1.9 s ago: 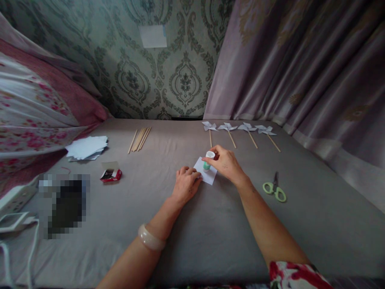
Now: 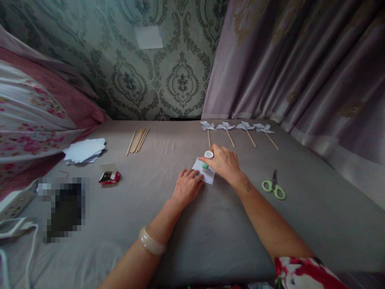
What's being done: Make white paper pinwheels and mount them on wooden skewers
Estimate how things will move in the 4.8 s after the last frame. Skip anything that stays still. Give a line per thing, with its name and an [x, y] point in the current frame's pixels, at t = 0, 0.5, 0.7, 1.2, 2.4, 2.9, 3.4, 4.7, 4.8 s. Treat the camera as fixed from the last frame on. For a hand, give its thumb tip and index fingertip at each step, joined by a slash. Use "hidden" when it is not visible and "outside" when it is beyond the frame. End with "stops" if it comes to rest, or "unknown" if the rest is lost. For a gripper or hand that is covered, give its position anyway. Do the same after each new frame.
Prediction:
green and white glue stick: [207, 160] [206, 161] [207, 160] [206, 160] [216, 139] [192, 163] [134, 163] stops
left hand: [203, 182]/[205, 179] [203, 182]/[205, 179] [203, 182]/[205, 179] [203, 182]/[205, 179] [201, 170]/[199, 167] [198, 169]/[194, 167] [143, 167]/[141, 166] [139, 177]/[131, 176] [145, 182]/[139, 181]
right hand: [201, 158]/[209, 154] [203, 159]/[207, 154] [201, 157]/[209, 154] [201, 159]/[204, 153] [225, 142]/[226, 143] [195, 163]/[193, 167] [207, 160]/[206, 160] [220, 169]/[219, 172] [220, 170]/[218, 172]

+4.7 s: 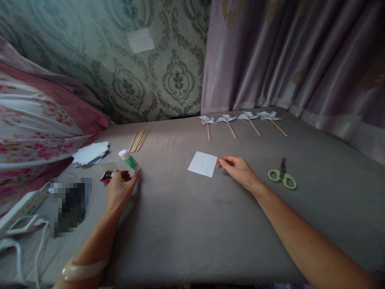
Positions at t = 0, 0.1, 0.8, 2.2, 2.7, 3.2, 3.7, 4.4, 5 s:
left hand: [138, 175]/[131, 174] [142, 179]/[138, 178] [195, 174]/[198, 168] [199, 177]/[199, 178] [199, 177]/[198, 177] [198, 177]/[201, 176] stops
right hand: [217, 161]/[217, 164] [218, 161]/[216, 164] [211, 174]/[208, 171] [208, 177]/[207, 180] [207, 175]/[205, 178] [207, 173]/[204, 169] [207, 172]/[203, 168] [206, 171]/[201, 170] [205, 172]/[200, 170]

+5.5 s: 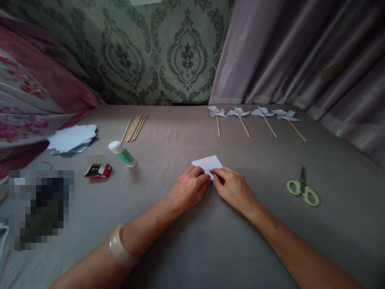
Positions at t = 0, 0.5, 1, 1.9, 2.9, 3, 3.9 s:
left hand: [208, 181]/[211, 180] [208, 181]/[210, 181] [207, 181]/[207, 182] [204, 183]/[204, 180] [199, 183]/[208, 177] stops
right hand: [216, 175]/[208, 172] [216, 175]/[210, 173] [215, 169]/[211, 173] [231, 168]/[225, 168] [211, 187]/[208, 179] [211, 186]/[208, 180] [210, 184]/[208, 186]

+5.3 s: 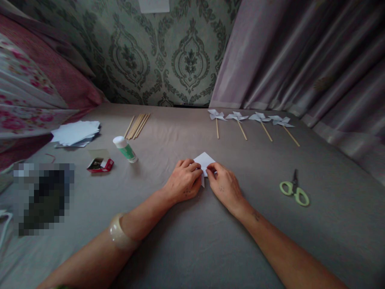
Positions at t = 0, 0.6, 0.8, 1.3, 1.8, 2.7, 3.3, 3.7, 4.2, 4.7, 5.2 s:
left hand: [201, 178]/[204, 177] [201, 177]/[204, 177] [201, 178]/[204, 177] [201, 177]/[204, 177] [201, 177]/[204, 177] [201, 177]/[203, 177] [196, 171]/[200, 172] [192, 165]/[197, 166] stops
right hand: [209, 170]/[206, 170] [208, 167]/[206, 166] [208, 167]/[206, 167] [207, 168]/[203, 169] [207, 168]/[203, 169] [206, 168]/[203, 171] [206, 165]/[203, 166] [208, 168]/[205, 170] [209, 165]/[205, 169] [217, 165]/[204, 164] [209, 166]/[204, 170]

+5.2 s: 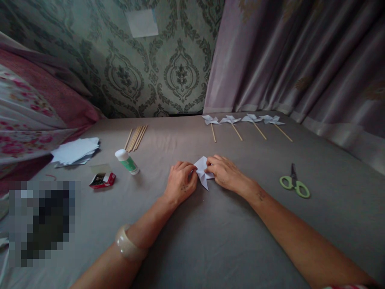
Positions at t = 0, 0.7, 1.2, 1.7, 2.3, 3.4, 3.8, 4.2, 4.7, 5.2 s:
green and white glue stick: [128, 162] [128, 162] [128, 162] [128, 162] [128, 162] [128, 162] [128, 162] [128, 164] [143, 152] [199, 170]
white paper square: [203, 171] [205, 168] [199, 178] [201, 181] stops
left hand: [195, 171]/[199, 172] [201, 180]/[199, 171] [185, 172]/[190, 161] [191, 168]/[196, 161] [200, 182]/[200, 180] [195, 170]/[195, 172] [119, 149]/[104, 138] [132, 158]/[119, 149] [156, 156]/[151, 154] [210, 179]/[205, 170]
right hand: [210, 170]/[205, 174] [227, 173]/[217, 162] [221, 178]/[213, 174] [214, 182]/[210, 181] [212, 182]/[204, 177] [213, 181]/[203, 175] [225, 166]/[220, 160] [225, 165]/[221, 158] [220, 167]/[215, 164] [209, 167]/[206, 170]

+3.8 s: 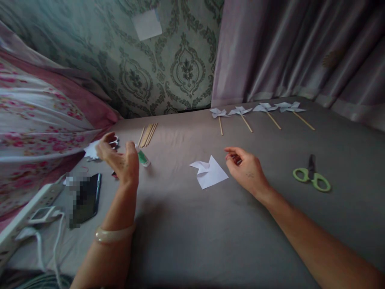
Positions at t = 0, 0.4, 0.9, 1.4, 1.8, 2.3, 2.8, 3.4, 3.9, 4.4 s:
green and white glue stick: [142, 158] [140, 157] [151, 146] [201, 161] [222, 155] [211, 162] [206, 165] [204, 164] [204, 165] [200, 168]
left hand: [131, 143]/[119, 135] [143, 152]/[133, 145] [163, 149]/[159, 148] [210, 169]/[207, 161] [204, 175]/[207, 172] [202, 174]/[207, 174] stops
right hand: [229, 157]/[223, 151] [228, 157]/[225, 150] [223, 159]/[219, 156] [211, 158]/[209, 161] [227, 146]/[231, 142] [211, 163]/[207, 154] [207, 166]/[200, 159] [203, 164]/[195, 156] [203, 166]/[193, 159] [201, 170]/[187, 168]

